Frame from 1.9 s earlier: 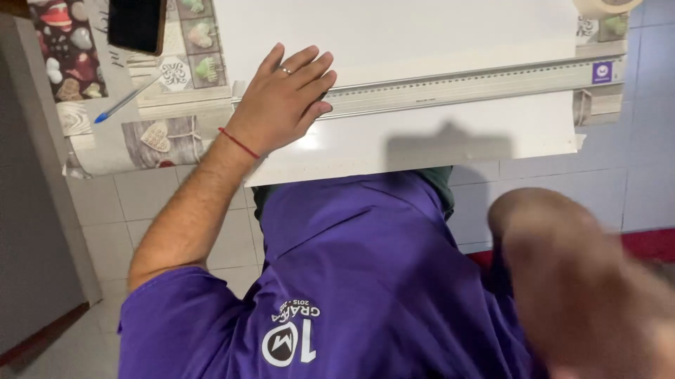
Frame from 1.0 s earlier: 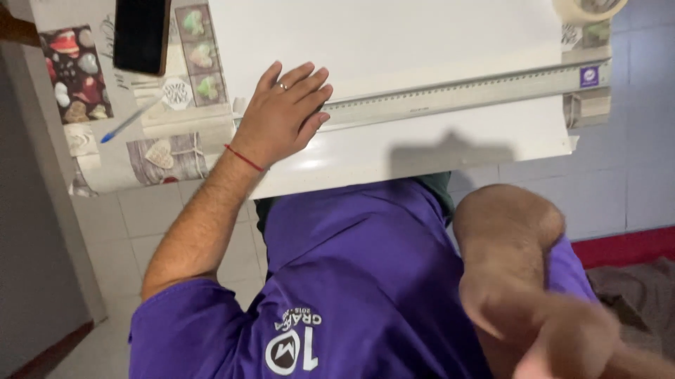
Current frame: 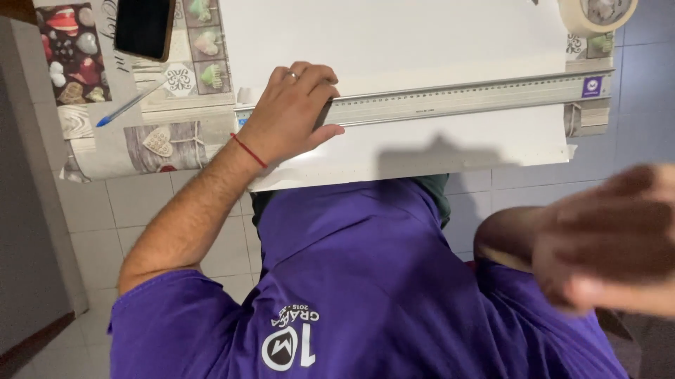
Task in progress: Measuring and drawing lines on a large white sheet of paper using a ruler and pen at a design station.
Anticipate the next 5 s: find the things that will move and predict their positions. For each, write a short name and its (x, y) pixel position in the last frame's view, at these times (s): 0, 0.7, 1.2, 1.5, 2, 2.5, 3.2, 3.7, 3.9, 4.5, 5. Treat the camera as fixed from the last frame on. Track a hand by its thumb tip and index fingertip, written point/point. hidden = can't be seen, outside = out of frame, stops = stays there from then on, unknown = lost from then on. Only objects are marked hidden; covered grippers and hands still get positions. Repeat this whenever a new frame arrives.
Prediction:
long aluminum ruler: (424, 102) (438, 61) (448, 62) (429, 101) (423, 83) (435, 71) (436, 75) (408, 98) stops
left hand: (341, 131)/(333, 97) (310, 98)/(314, 94) (330, 102)/(340, 88) (333, 143)/(325, 116) (256, 185)/(261, 180) (291, 169)/(276, 119) (240, 129)/(238, 95) (253, 122)/(227, 94) (257, 129)/(231, 95) (263, 132)/(237, 105) (264, 131)/(236, 104)
right hand: (599, 292)/(569, 282) (512, 156)/(519, 154) (430, 128)/(460, 114) (401, 118)/(404, 69) (394, 102)/(393, 64) (404, 91)/(407, 53) (407, 98)/(409, 56) (386, 117)/(380, 104) (389, 121)/(383, 113) (389, 123)/(380, 114) (391, 118)/(386, 113)

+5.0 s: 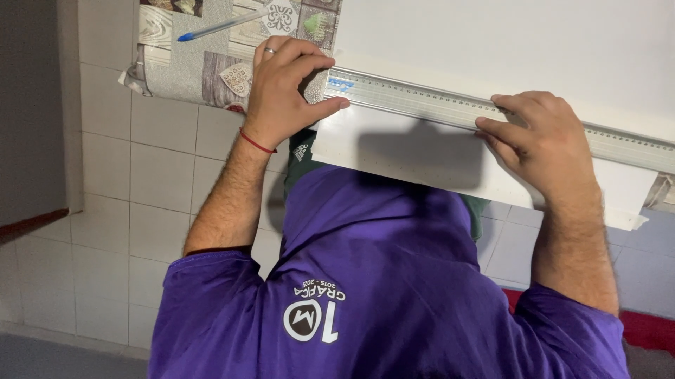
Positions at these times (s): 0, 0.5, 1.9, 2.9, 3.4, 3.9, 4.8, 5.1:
long aluminum ruler: (508, 119) (508, 121) (501, 129) (502, 129) (516, 127) (523, 125) (515, 122) (515, 122)
black ballpoint pen: hidden hidden hidden hidden hidden (642, 25) (393, 34) (389, 42)
left hand: (349, 104)/(332, 66) (347, 107)/(330, 66) (347, 110)/(332, 64) (347, 109)/(333, 64) (348, 112)/(333, 72) (346, 110)/(340, 71) (336, 71)/(332, 74) (339, 69)/(333, 74)
right hand: (482, 131)/(480, 125) (487, 137)/(488, 133) (484, 137)/(488, 129) (490, 138)/(490, 127) (642, 105)/(642, 78) (645, 34)/(662, 16) (361, 60)/(358, 62) (363, 67)/(357, 66)

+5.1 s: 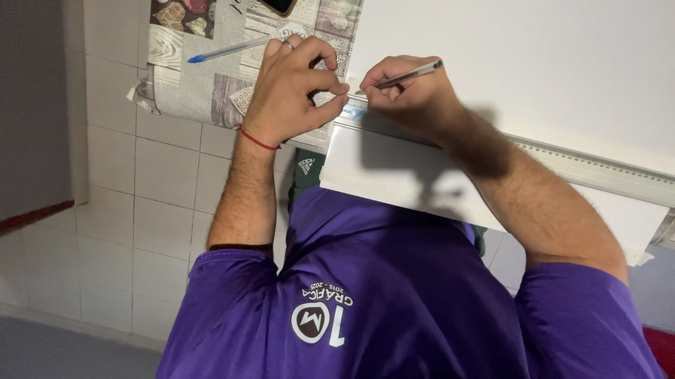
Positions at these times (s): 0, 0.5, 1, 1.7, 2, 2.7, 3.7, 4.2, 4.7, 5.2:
black ballpoint pen: (401, 78) (400, 83) (440, 58) (418, 83) (418, 83) (448, 77) (433, 89) (448, 82) (432, 88) (430, 91)
left hand: (347, 95)/(341, 99) (348, 94)/(338, 100) (348, 93)/(340, 100) (348, 93)/(339, 99) (348, 91)/(340, 99) (346, 96)/(342, 98) (369, 98)/(368, 105) stops
right hand: (372, 92)/(366, 91) (375, 89)/(367, 92) (398, 72)/(392, 72) (390, 95)/(383, 97) (391, 94)/(384, 96) (408, 93)/(405, 93) (402, 98)/(397, 97) (408, 91)/(407, 91) (403, 100)/(398, 99) (400, 104)/(399, 103)

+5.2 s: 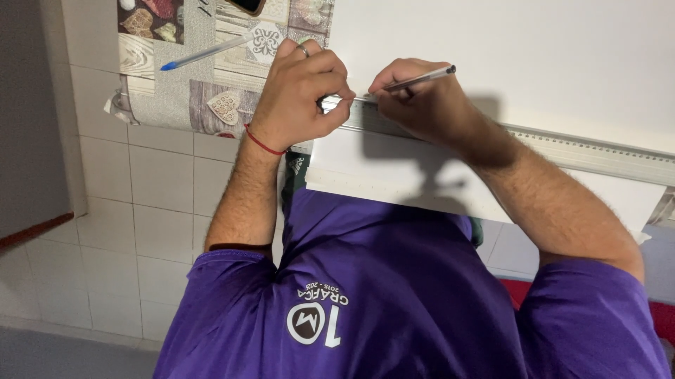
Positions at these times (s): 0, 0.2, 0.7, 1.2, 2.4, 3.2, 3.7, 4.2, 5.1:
black ballpoint pen: (410, 82) (410, 82) (435, 72) (426, 79) (454, 75) (440, 87) (469, 74) (458, 82) (465, 82)
left hand: (348, 95)/(346, 102) (348, 94)/(346, 103) (348, 94)/(345, 101) (348, 94)/(345, 103) (385, 103)/(377, 101) (382, 99)/(384, 104) (384, 99)/(383, 103) (392, 102)/(390, 106) (391, 108)/(392, 106)
right hand: (381, 98)/(379, 97) (383, 98)/(378, 98) (400, 88)/(397, 89) (398, 93)/(394, 95) (419, 88)/(415, 92) (412, 99)/(408, 100) (430, 85)/(425, 85) (425, 92)/(422, 95) (434, 94)/(425, 96)

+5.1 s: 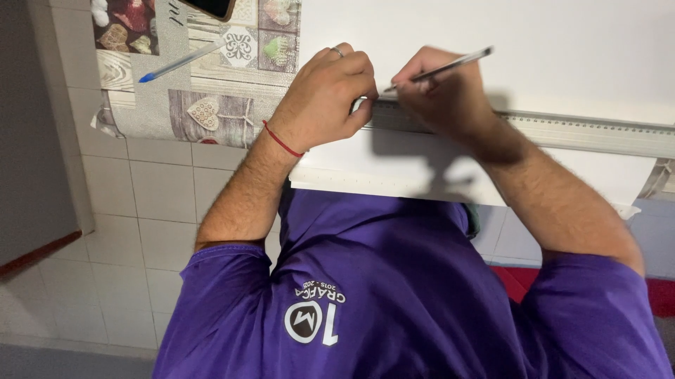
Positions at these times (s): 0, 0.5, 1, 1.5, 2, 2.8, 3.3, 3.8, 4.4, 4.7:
black ballpoint pen: (439, 69) (451, 76) (447, 80) (483, 70) (466, 85) (461, 90) (493, 80) (481, 83) (475, 88) (476, 88)
left hand: (367, 101)/(368, 100) (370, 96)/(367, 99) (368, 96)/(368, 101) (369, 97)/(367, 101) (393, 97)/(392, 105) (391, 99)/(397, 105) (390, 96)/(387, 104) (389, 99)/(406, 110) stops
right hand: (410, 84)/(401, 87) (416, 89)/(413, 94) (416, 97)/(413, 98) (439, 81)/(436, 85) (430, 93)/(428, 97) (426, 99)/(424, 102) (444, 93)/(446, 96) (443, 93)/(442, 97) (446, 100)/(442, 104) (439, 98)/(438, 102)

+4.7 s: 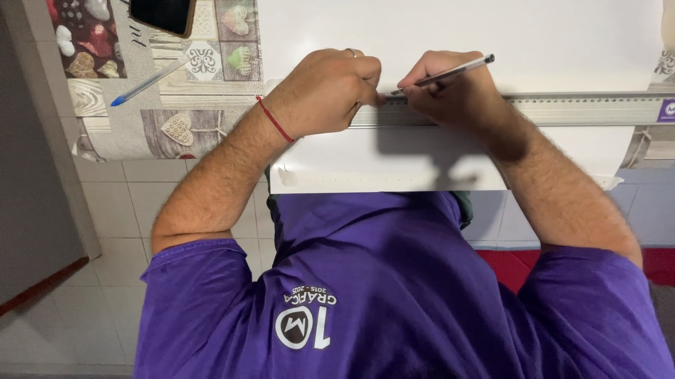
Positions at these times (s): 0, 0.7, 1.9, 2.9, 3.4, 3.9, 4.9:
black ballpoint pen: (443, 75) (461, 68) (493, 59) (478, 70) (504, 67) (493, 73) (519, 63)
right hand: (408, 89)/(407, 93) (423, 84)/(421, 87) (451, 73)/(446, 76) (438, 85)/(438, 87) (461, 82)/(458, 83) (453, 90)/(451, 90) (477, 81)/(472, 81)

